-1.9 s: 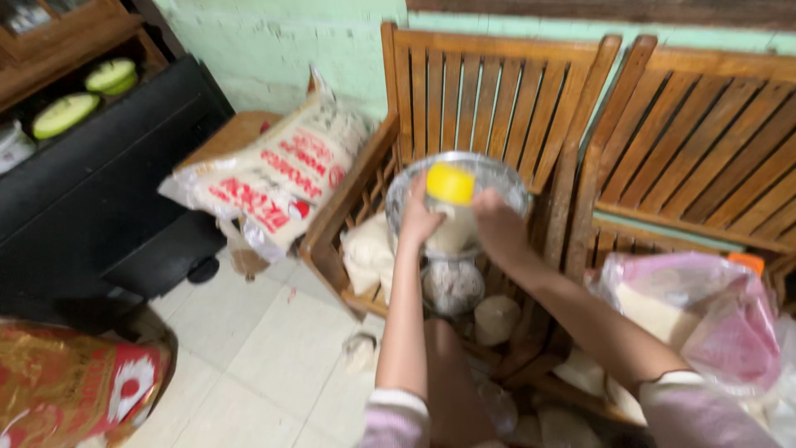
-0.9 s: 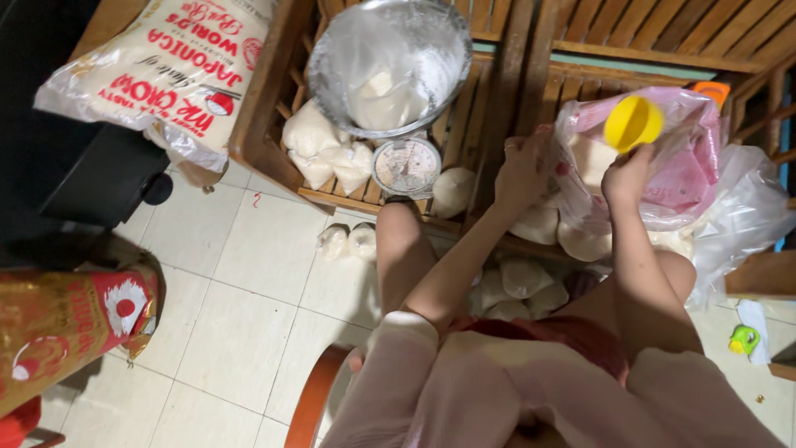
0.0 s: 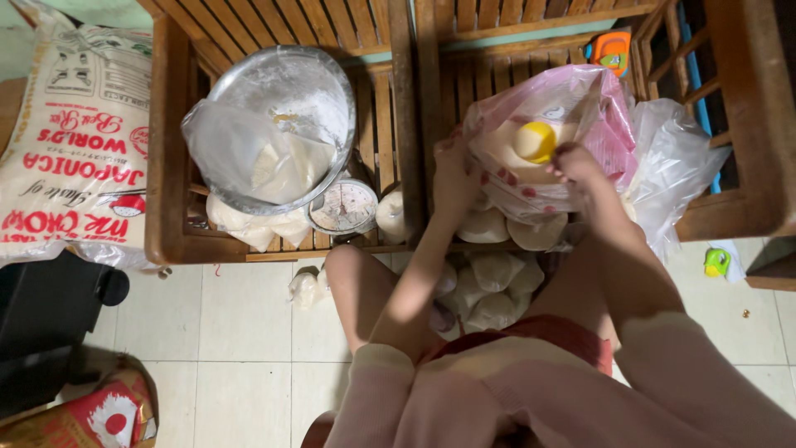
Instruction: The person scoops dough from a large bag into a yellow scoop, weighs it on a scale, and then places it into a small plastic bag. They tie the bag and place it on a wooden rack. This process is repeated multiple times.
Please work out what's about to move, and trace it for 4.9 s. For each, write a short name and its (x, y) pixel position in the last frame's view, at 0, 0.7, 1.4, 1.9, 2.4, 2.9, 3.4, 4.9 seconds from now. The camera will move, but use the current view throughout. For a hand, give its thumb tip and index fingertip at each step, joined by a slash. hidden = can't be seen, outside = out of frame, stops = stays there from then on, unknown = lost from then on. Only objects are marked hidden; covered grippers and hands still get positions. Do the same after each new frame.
yellow plastic scoop: (536, 142) (327, 49) (337, 37) (310, 58) (362, 41) (597, 62) (354, 43) (315, 75)
small clear plastic bag of rice: (267, 159) (275, 150) (270, 150) (282, 148) (263, 150) (258, 162) (267, 162) (283, 158)
left hand: (475, 163)/(471, 130) (252, 162)/(223, 126) (257, 157)/(224, 121) (266, 147)/(223, 117) (261, 157)/(219, 127) (354, 152)/(343, 127) (250, 176)/(222, 148) (259, 156)/(225, 121)
right hand: (552, 158)/(546, 159) (325, 113)/(319, 109) (320, 90)/(319, 79) (300, 113)/(296, 102) (337, 106)/(335, 94) (556, 116)/(568, 105) (352, 134)/(342, 125) (295, 117)/(298, 117)

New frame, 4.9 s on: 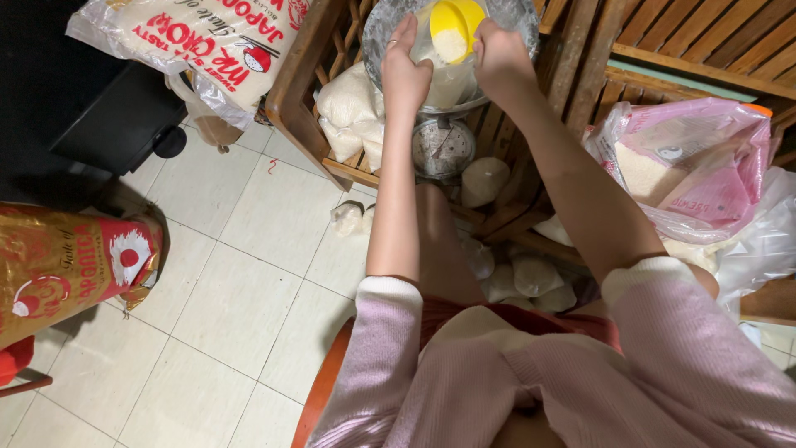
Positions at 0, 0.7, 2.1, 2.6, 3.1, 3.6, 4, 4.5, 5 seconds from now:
yellow plastic scoop: (455, 30) (677, 60) (637, 181) stops
small clear plastic bag of rice: (443, 75) (447, 65) (432, 34) (445, 257) (445, 304) (452, 321) (525, 343) (566, 245) (455, 297)
left hand: (421, 64)/(412, 17) (519, 71)/(531, 28) outside (442, 232)/(450, 219) (460, 246)/(464, 248) (470, 283)/(471, 289) (525, 309)/(535, 307) (515, 228)/(517, 218) (450, 270)/(447, 262)
right hand: (480, 40)/(479, 43) (706, 97)/(707, 97) outside (421, 201)/(411, 200) (446, 262)/(448, 257) (501, 289)/(496, 282) (586, 257)/(590, 252) (517, 244)/(505, 260) (476, 274)/(467, 271)

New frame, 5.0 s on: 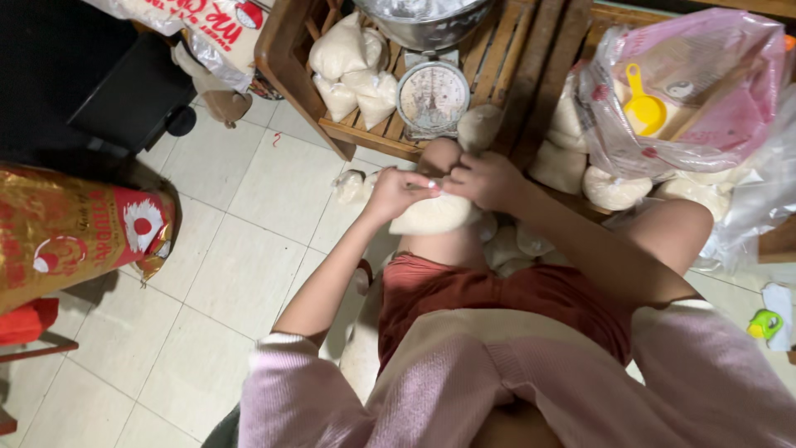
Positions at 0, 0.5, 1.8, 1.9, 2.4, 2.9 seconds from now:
small clear plastic bag of rice: (435, 212) (437, 210) (453, 178) (459, 173) (460, 164) (362, 159)
left hand: (434, 196)/(431, 188) (433, 193)/(433, 184) (443, 156)/(450, 154) (449, 148)/(457, 144) (462, 118)/(472, 109) (362, 125)/(364, 116)
right hand: (458, 189)/(448, 187) (444, 191)/(443, 177) (481, 140)/(462, 146) (483, 144)/(460, 153) (492, 138)/(468, 140) (397, 121)/(366, 129)

